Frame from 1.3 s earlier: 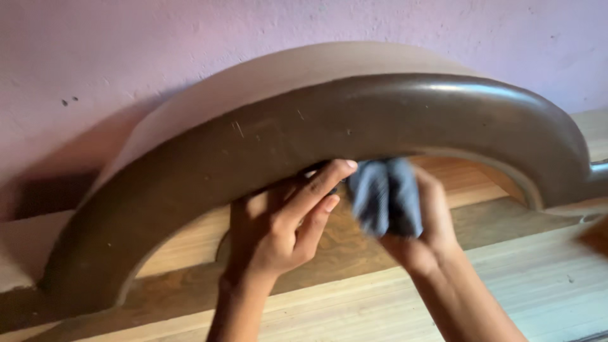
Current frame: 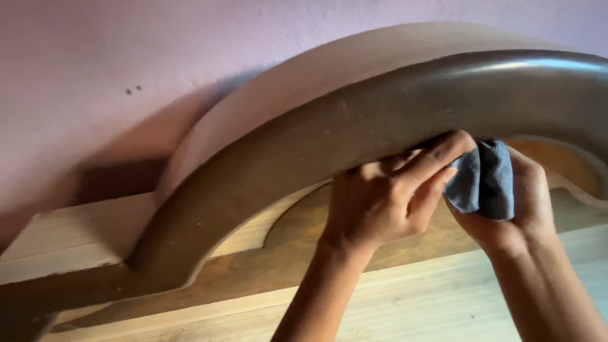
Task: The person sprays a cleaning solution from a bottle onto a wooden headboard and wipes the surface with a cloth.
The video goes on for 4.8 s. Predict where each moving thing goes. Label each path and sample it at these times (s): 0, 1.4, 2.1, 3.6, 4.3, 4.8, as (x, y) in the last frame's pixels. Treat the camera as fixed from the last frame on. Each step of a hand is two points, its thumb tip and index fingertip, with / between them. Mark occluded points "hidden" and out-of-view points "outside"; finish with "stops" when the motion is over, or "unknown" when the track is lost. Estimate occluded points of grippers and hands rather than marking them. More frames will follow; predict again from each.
blue-grey cloth: (482, 179) (475, 175) (474, 172) (491, 166) (489, 170) (465, 182)
left hand: (451, 165)/(464, 144) (457, 163)/(468, 143) (463, 158)/(478, 138) (482, 154)/(500, 130) (503, 169)/(523, 144) (487, 182)/(506, 150)
right hand: (486, 140)/(469, 134) (484, 139)/(463, 130) (477, 137)/(454, 132) (486, 130)/(464, 130) (488, 136)/(478, 132) (474, 150)/(464, 147)

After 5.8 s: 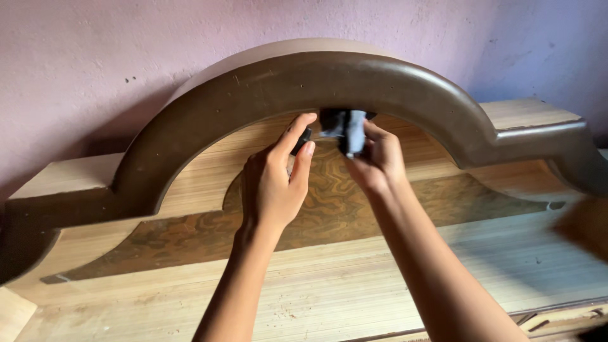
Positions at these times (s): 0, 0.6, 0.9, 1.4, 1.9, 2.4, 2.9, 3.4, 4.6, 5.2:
blue-grey cloth: (346, 128) (304, 141) (341, 143) (338, 137) (341, 138) (331, 143) (330, 144) (349, 144) (355, 153) (340, 154)
small clear spray bottle with black nozzle: (293, 161) (268, 150) (261, 152) (265, 159) (270, 161) (280, 164) (291, 167) (291, 168) (289, 168) (292, 178)
left hand: (311, 143)/(311, 113) (285, 137)/(291, 114) (278, 140)/(284, 116) (279, 147)/(280, 117) (285, 153)/(281, 116) (296, 152)/(296, 120) (308, 155)/(302, 111) (308, 157)/(299, 115) (306, 158)/(295, 118) (309, 169)/(292, 126)
right hand: (361, 119)/(353, 113) (315, 127)/(308, 123) (339, 131)/(334, 128) (339, 121)/(332, 112) (349, 120)/(340, 113) (340, 128)/(332, 122) (341, 129)/(330, 124) (359, 132)/(357, 127) (369, 140)/(362, 136) (358, 137)/(351, 135)

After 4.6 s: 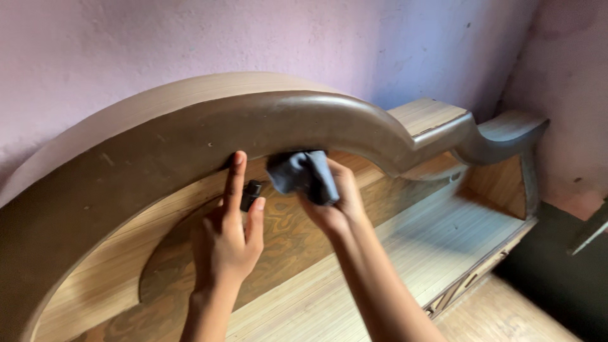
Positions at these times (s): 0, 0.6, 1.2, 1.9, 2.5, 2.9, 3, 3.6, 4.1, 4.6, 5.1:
blue-grey cloth: (304, 174) (292, 181) (321, 245) (320, 261) (323, 262) (325, 262) (326, 262) (325, 264) (324, 265) (299, 180) (269, 174)
small clear spray bottle with black nozzle: (244, 218) (255, 230) (263, 264) (289, 274) (295, 274) (295, 277) (296, 277) (296, 277) (293, 278) (245, 261) (155, 237)
left hand: (260, 198)/(235, 154) (269, 211)/(237, 165) (266, 252)/(259, 220) (303, 258)/(305, 230) (305, 258)/(305, 228) (306, 259)/(306, 229) (306, 260)/(306, 230) (308, 261)/(309, 233) (305, 261)/(306, 234) (260, 240)/(259, 213) (178, 199)/(171, 161)
right hand: (315, 156)/(307, 154) (306, 157)/(299, 156) (337, 231)/(323, 230) (327, 249)/(312, 244) (328, 248)/(315, 245) (329, 247)/(316, 245) (330, 247)/(317, 245) (331, 248)/(318, 248) (331, 249)/(317, 251) (313, 162)/(298, 158) (275, 153)/(266, 146)

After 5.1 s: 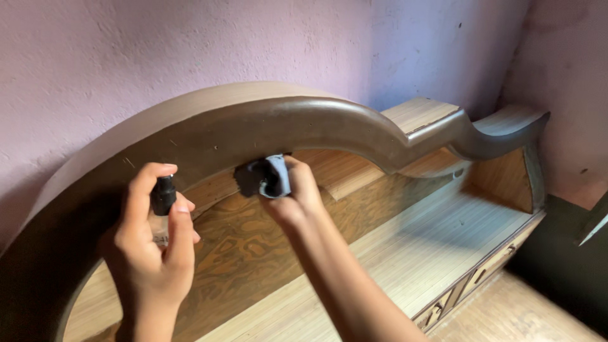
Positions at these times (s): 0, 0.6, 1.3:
blue-grey cloth: (265, 177) (201, 209) (224, 191)
small clear spray bottle with black nozzle: (160, 233) (143, 237) (146, 236)
left hand: (178, 199)/(170, 166) (158, 198)/(162, 162) (166, 208)/(171, 172)
right hand: (270, 157)/(260, 151) (222, 175)/(209, 176) (238, 169)/(229, 165)

